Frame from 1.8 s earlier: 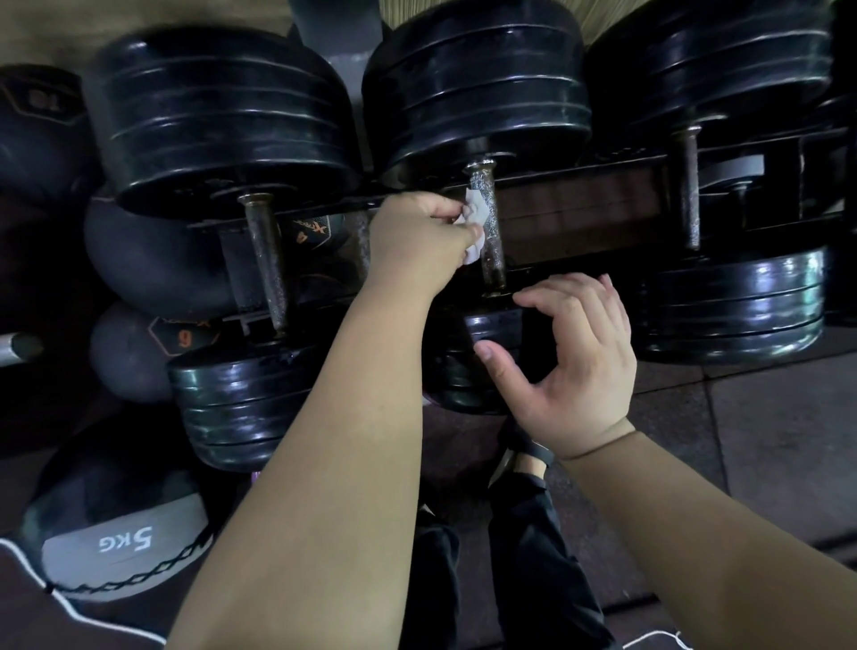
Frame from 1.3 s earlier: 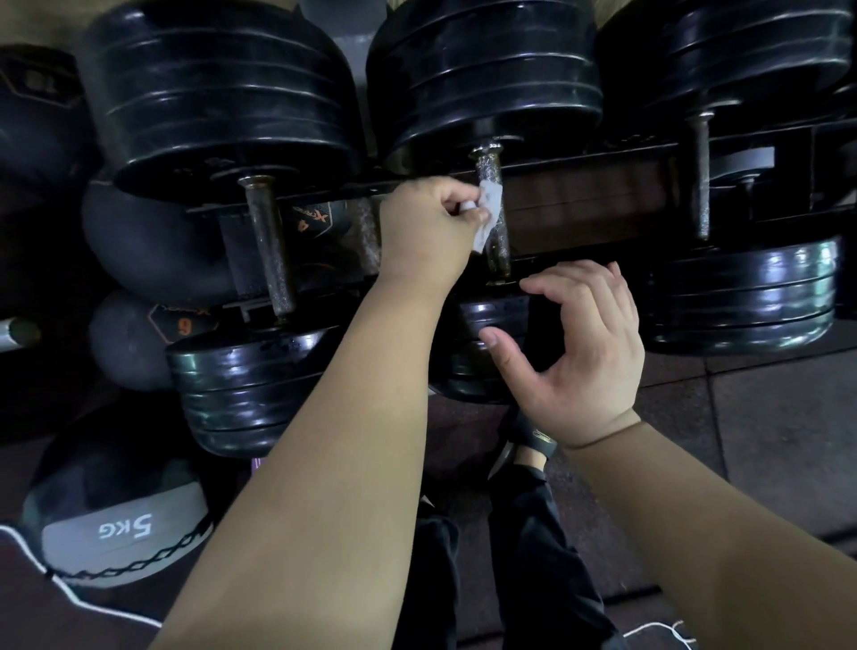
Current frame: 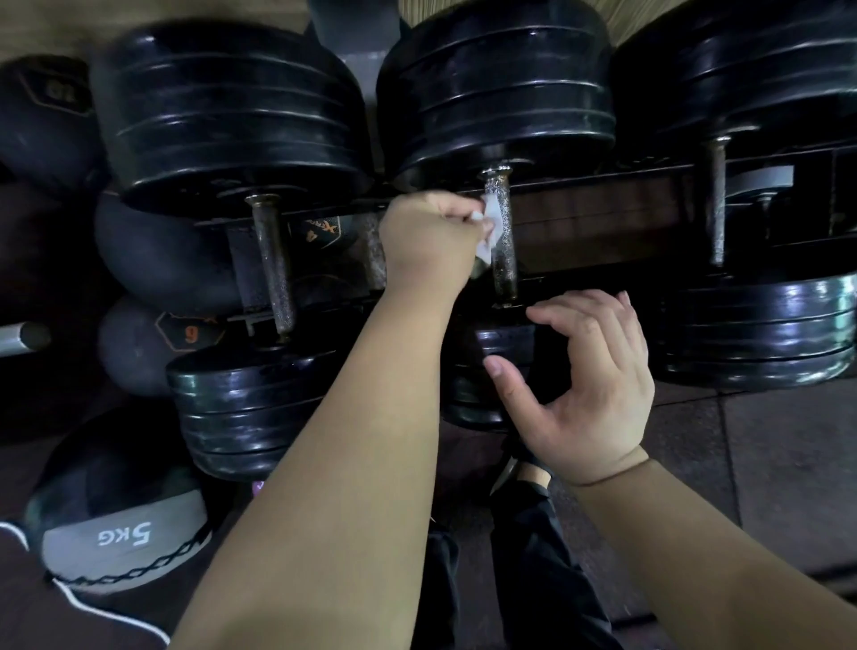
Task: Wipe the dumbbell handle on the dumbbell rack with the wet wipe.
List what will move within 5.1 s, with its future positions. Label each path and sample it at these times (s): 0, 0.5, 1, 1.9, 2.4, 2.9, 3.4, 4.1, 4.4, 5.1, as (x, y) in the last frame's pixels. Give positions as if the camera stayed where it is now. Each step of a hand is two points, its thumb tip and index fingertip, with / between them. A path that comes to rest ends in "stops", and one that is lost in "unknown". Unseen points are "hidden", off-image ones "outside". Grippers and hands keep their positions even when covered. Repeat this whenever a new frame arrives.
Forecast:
white wet wipe: (490, 225) (489, 246) (487, 228) (263, 226) (248, 306) (259, 281) (242, 244) (254, 246) (261, 291) (245, 249)
left hand: (485, 226)/(484, 218) (486, 237)/(486, 226) (484, 236)/(480, 227) (230, 245)/(224, 226) (233, 301)/(241, 291) (257, 292)/(247, 268) (248, 252)/(226, 233) (255, 252)/(246, 238) (265, 293)/(256, 283) (256, 266)/(239, 255)
right hand: (498, 347)/(538, 317) (500, 347)/(539, 317) (500, 345)/(539, 315) (285, 368)/(291, 334) (239, 371)/(262, 355) (248, 365)/(279, 352) (255, 359)/(283, 353) stops

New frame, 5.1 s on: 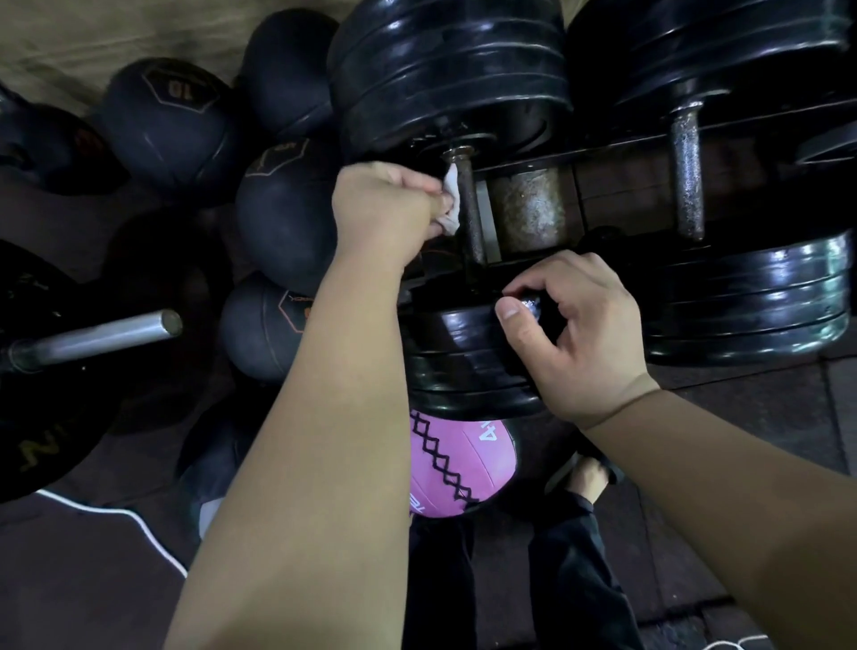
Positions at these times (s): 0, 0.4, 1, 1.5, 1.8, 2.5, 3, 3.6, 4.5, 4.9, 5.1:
white wet wipe: (450, 201) (452, 195) (498, 237) (547, 211) (508, 216) (485, 241) (487, 244) (478, 217) (476, 192) (481, 247) (523, 237)
left hand: (452, 220)/(450, 205) (449, 207)/(443, 195) (492, 238)/(487, 236) (524, 282)/(504, 291) (550, 309)/(500, 297) (545, 311)/(487, 299) (536, 308)/(483, 298) (531, 308)/(480, 302) (524, 311)/(477, 304) (525, 312)/(478, 301) (532, 311)/(482, 302)
right hand: (509, 296)/(511, 298) (510, 295)/(510, 296) (522, 273)/(540, 249) (548, 204)/(558, 190) (493, 210)/(504, 193) (483, 244)/(478, 231) (487, 239)/(486, 226) (476, 219)/(485, 207) (478, 207)/(494, 189) (488, 260)/(499, 247) (518, 250)/(527, 234)

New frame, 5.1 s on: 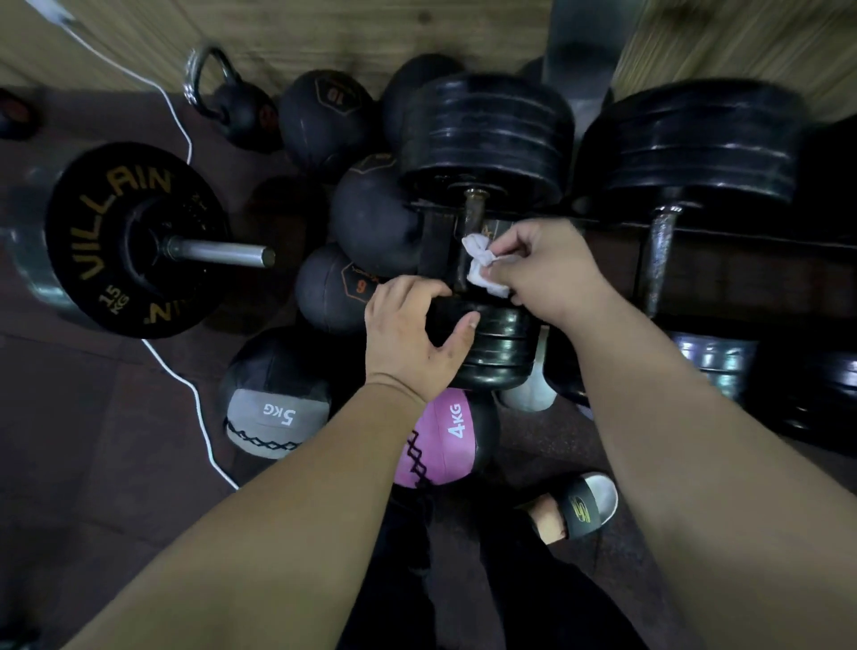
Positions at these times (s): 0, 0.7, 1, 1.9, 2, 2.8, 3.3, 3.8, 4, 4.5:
white wet wipe: (483, 263) (624, 102) hidden outside outside outside outside outside outside outside
left hand: (469, 314)/(445, 299) outside outside outside outside outside outside outside outside outside
right hand: (479, 271)/(485, 261) (623, 81)/(662, 61) unknown

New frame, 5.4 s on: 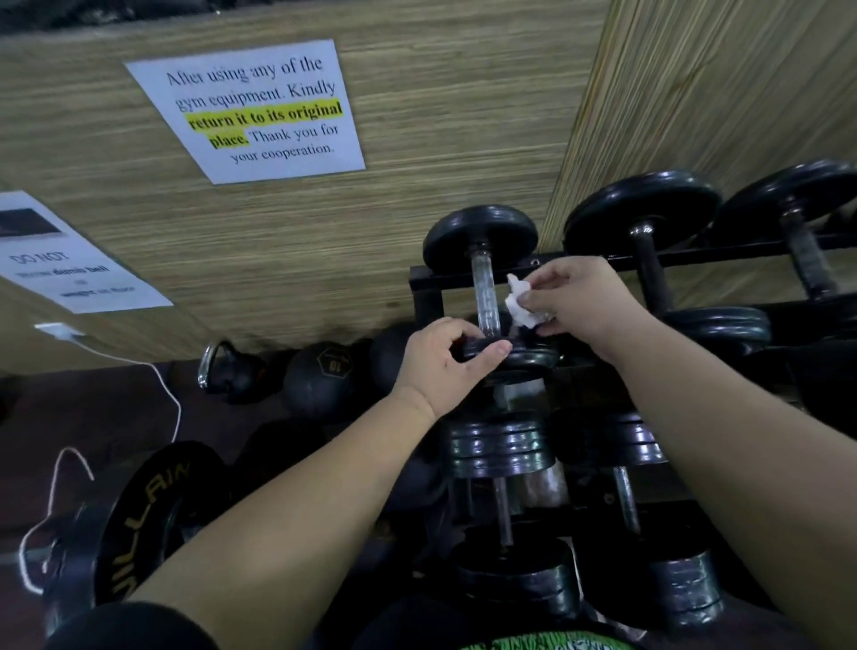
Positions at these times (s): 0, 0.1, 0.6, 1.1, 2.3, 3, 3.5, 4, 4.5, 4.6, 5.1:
white wet wipe: (522, 303) (526, 298) (466, 294) (459, 292) (476, 304) (477, 326) (477, 317) (531, 256) (633, 252) (641, 243) (644, 243)
left hand: (505, 341)/(485, 348) (496, 321)/(484, 318) (466, 315)/(466, 286) (459, 290)/(458, 282) (478, 315)/(477, 310) (478, 328)/(476, 322) (480, 323)/(477, 319) (529, 258)/(534, 246) (652, 249)/(636, 238) (659, 244)/(635, 233) (644, 248)/(640, 238)
right hand: (518, 301)/(522, 295) (520, 295)/(526, 285) (469, 285)/(467, 288) (485, 322)/(490, 338) (498, 322)/(514, 345) (498, 321)/(515, 344) (491, 328)/(511, 345) (617, 346)/(632, 327) (698, 300)/(701, 310) (697, 300)/(703, 308) (696, 305)/(702, 303)

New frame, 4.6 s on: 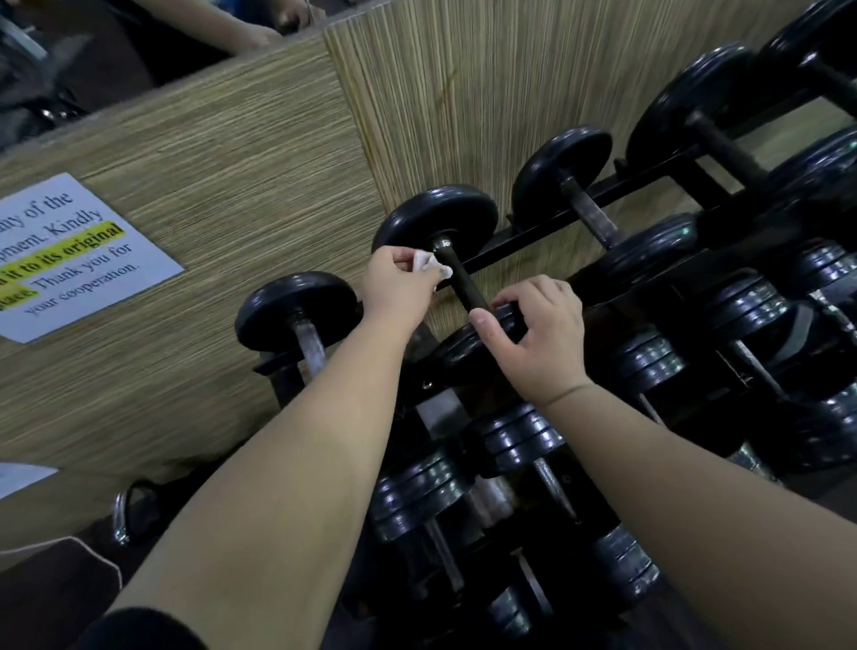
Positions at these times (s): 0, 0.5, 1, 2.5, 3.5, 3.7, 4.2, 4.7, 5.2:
white wet wipe: (430, 264) (441, 259) (452, 285) (440, 262) (498, 213) (525, 227) (495, 262) (468, 257) (469, 261)
left hand: (443, 261)/(422, 256) (443, 263)/(437, 255) (453, 289)/(450, 277) (440, 276)/(440, 262) (486, 229)/(490, 232) (501, 279)/(500, 281) (500, 318)/(502, 315) (498, 321)/(499, 311) (504, 316)/(500, 311)
right hand: (480, 307)/(499, 307) (481, 311)/(498, 301) (484, 309)/(499, 303) (489, 307)/(503, 306) (501, 218)/(506, 210) (524, 230)/(543, 207) (498, 263)/(489, 248) (474, 253)/(465, 249) (467, 260)/(461, 253)

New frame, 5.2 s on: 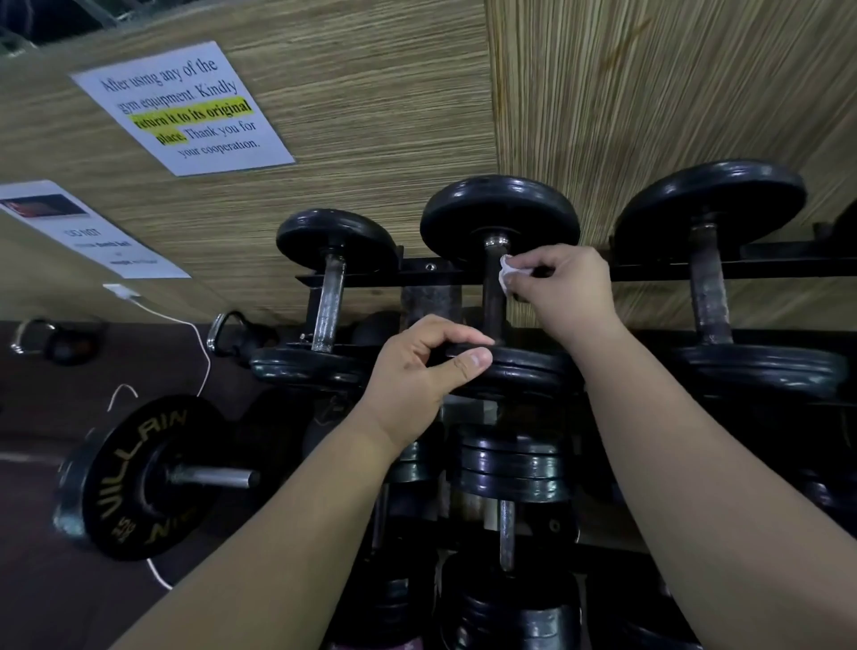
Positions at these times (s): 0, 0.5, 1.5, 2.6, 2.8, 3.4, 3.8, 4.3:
white wet wipe: (510, 273) (511, 285) (507, 308) (716, 448) (835, 539) outside (849, 281) (732, 242)
left hand: (484, 357)/(488, 348) (506, 357)/(492, 351) (500, 351)/(488, 347) (542, 378)/(539, 356) (644, 432)/(635, 394) (797, 346)/(763, 339) (821, 335)/(745, 361) (817, 352)/(743, 354)
right hand: (509, 272)/(506, 261) (508, 290)/(507, 275) (505, 313)/(509, 304) (711, 439)/(723, 444) (839, 529)/(848, 530) outside (844, 276)/(849, 282) (737, 237)/(733, 230)

